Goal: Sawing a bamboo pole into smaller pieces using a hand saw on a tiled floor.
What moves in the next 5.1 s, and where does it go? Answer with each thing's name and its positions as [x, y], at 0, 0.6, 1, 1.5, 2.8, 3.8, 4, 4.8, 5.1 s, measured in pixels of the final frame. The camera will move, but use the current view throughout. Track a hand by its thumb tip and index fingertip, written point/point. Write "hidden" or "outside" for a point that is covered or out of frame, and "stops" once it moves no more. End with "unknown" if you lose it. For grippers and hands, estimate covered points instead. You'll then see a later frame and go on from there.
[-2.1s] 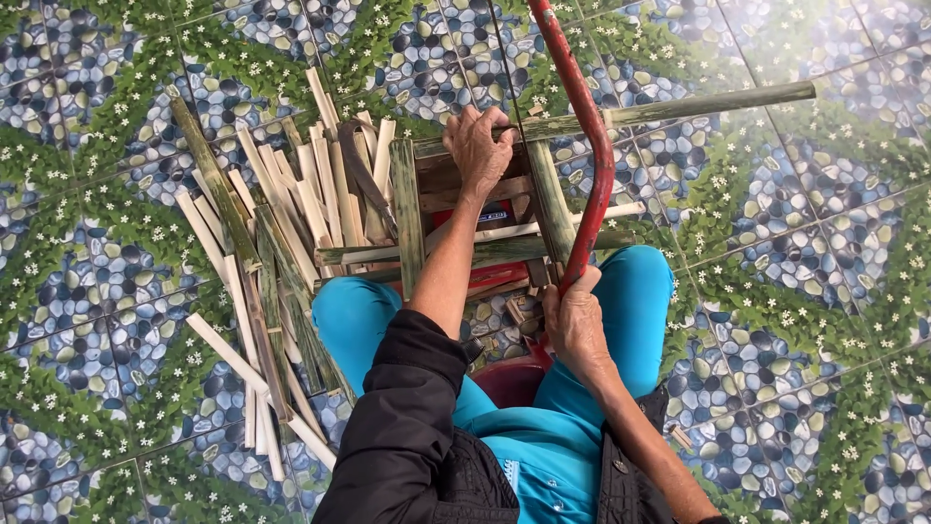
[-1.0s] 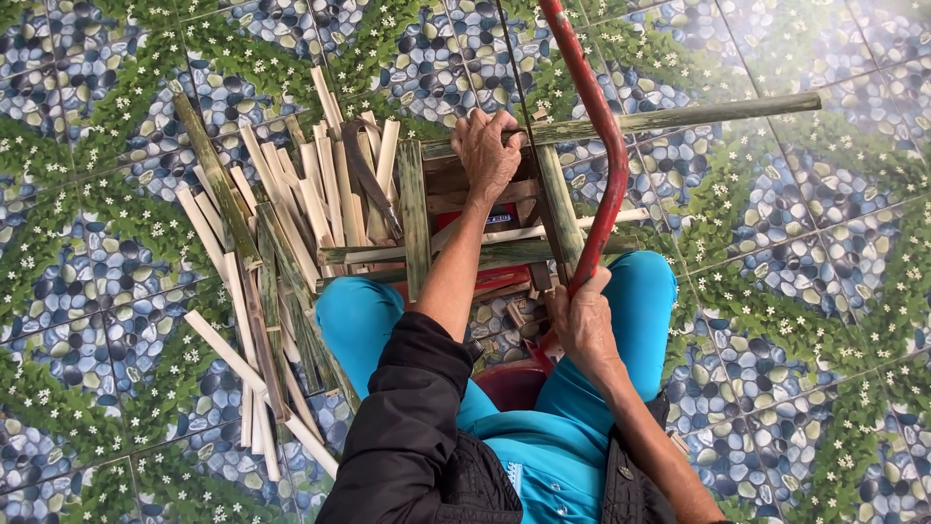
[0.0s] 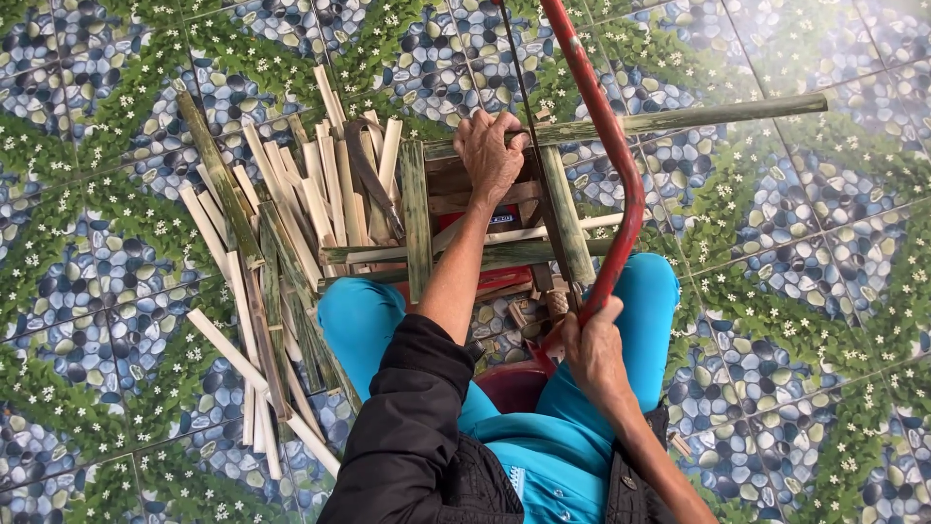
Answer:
right hand: [558, 316]/[581, 311] [563, 319]/[587, 310] [574, 333]/[597, 328] [567, 320]/[591, 316] [576, 328]/[596, 328] [579, 314]/[592, 317] [579, 314]/[593, 316] [568, 299]/[587, 296] [574, 331]/[594, 330]

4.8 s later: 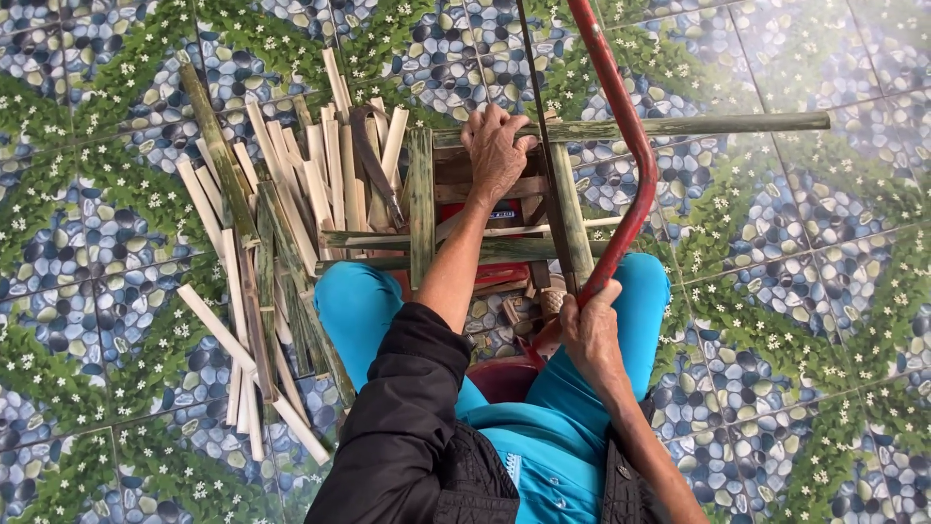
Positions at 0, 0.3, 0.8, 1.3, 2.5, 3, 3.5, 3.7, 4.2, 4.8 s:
red bow saw: [636, 138] [635, 165] [642, 154] [643, 160] [638, 165] [622, 170] [596, 169] [609, 159] [613, 150] [610, 163]
right hand: [568, 296]/[587, 294] [573, 328]/[593, 328] [578, 313]/[593, 312] [580, 320]/[595, 318] [579, 328]/[597, 325] [578, 336]/[597, 331] [572, 338]/[588, 323] [561, 316]/[579, 312] [565, 311]/[586, 306] [572, 326]/[590, 320]

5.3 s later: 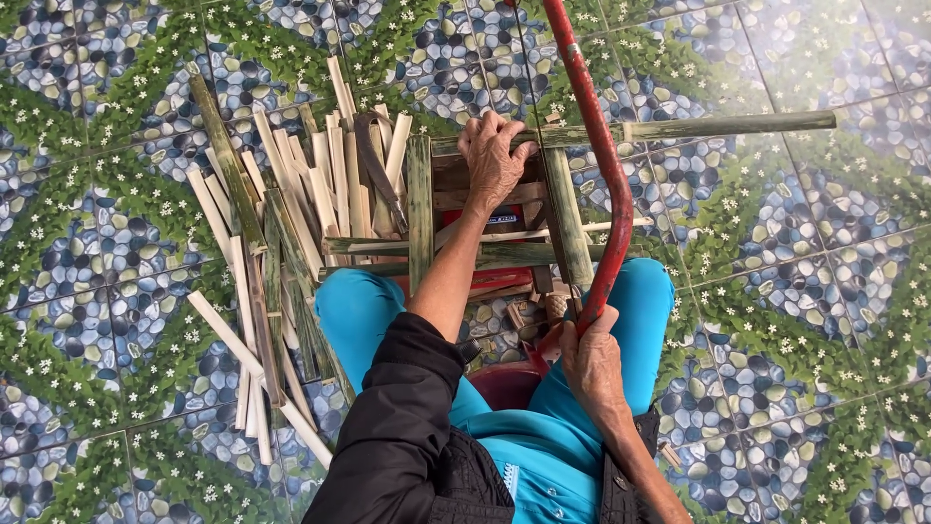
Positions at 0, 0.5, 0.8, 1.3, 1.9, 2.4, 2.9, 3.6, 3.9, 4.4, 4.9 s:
red bow saw: [610, 164] [610, 152] [619, 160] [625, 155] [623, 148] [625, 141] [626, 139] [632, 162] [629, 141] [627, 142] [653, 160]
right hand: [560, 323]/[578, 318] [556, 309]/[577, 305] [564, 324]/[586, 319] [561, 315]/[584, 310] [565, 303]/[590, 295] [563, 297]/[590, 289] [563, 294]/[587, 289] [563, 321]/[586, 315] [564, 300]/[589, 294] [564, 300]/[586, 296] [579, 319]/[592, 314]

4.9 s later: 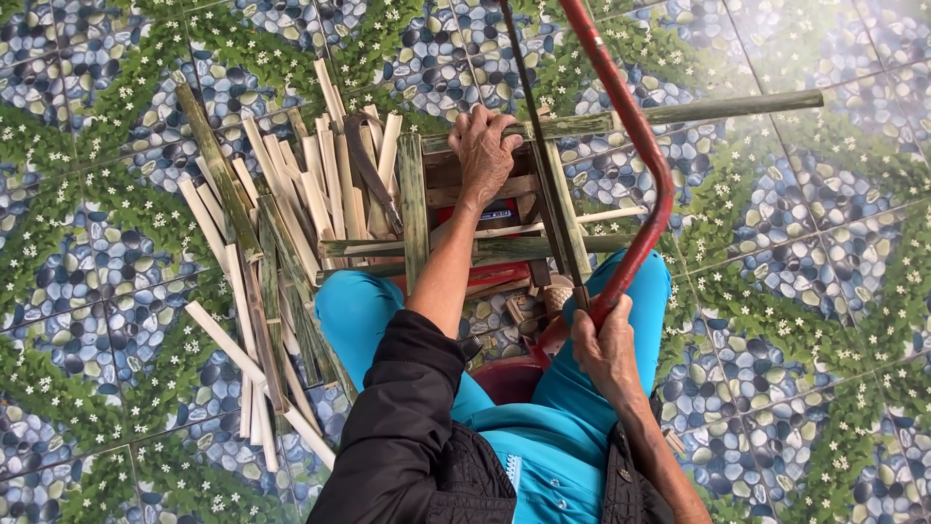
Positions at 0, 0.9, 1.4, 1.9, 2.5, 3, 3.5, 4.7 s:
red bow saw: [646, 148] [861, 224] [871, 223] [840, 177] [738, 163] [686, 158] [628, 162] [596, 164]
right hand: [579, 311]/[591, 305] [672, 327]/[703, 332] [673, 330]/[705, 333] [653, 328]/[675, 324] [616, 332]/[638, 323] [597, 329]/[616, 314] [573, 326]/[586, 317] [563, 332]/[580, 327]

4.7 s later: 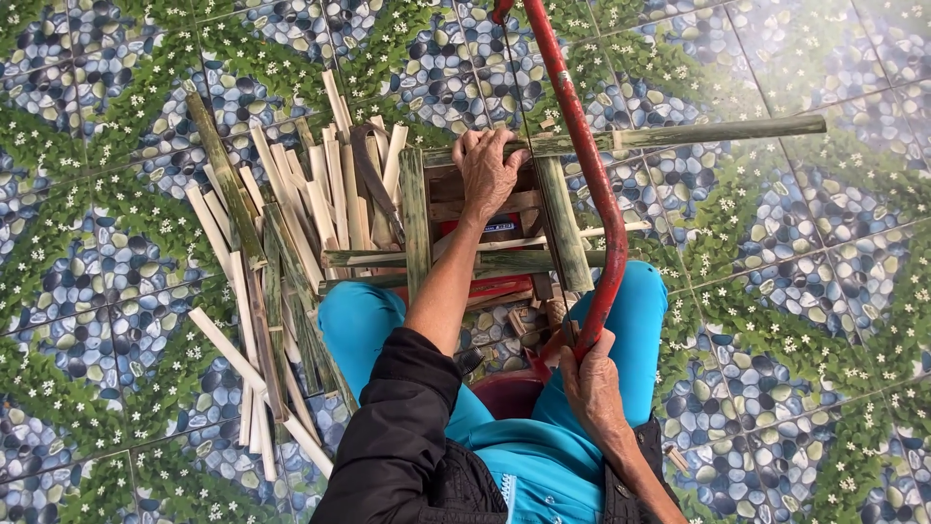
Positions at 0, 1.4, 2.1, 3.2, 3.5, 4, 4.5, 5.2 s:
red bow saw: [598, 182] [608, 171] [606, 150] [613, 151] [616, 164] [611, 166] [612, 167] [610, 140]
right hand: [563, 350]/[580, 345] [550, 331]/[561, 331] [550, 306]/[567, 306] [557, 304]/[573, 305] [551, 322]/[568, 320] [550, 327]/[568, 326] [544, 325]/[564, 324] [551, 296]/[568, 295]

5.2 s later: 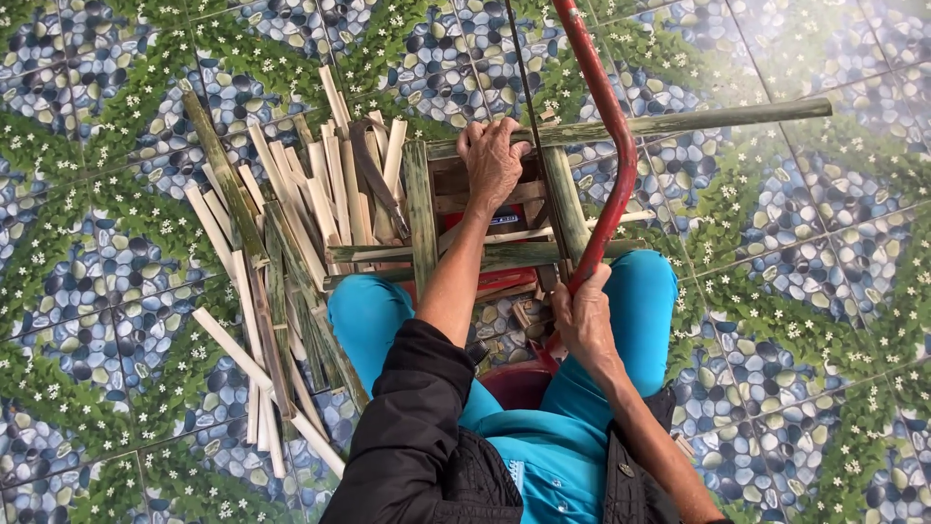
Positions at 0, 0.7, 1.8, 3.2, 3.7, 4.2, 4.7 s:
red bow saw: [615, 128] [621, 153] [621, 167] [840, 152] [866, 100] [854, 50] [837, 98]
right hand: [558, 286]/[576, 285] [553, 313]/[572, 313] [558, 327]/[577, 324] [654, 272]/[688, 257] [680, 176]/[707, 138] [662, 140]/[669, 124] [692, 140]/[695, 119]

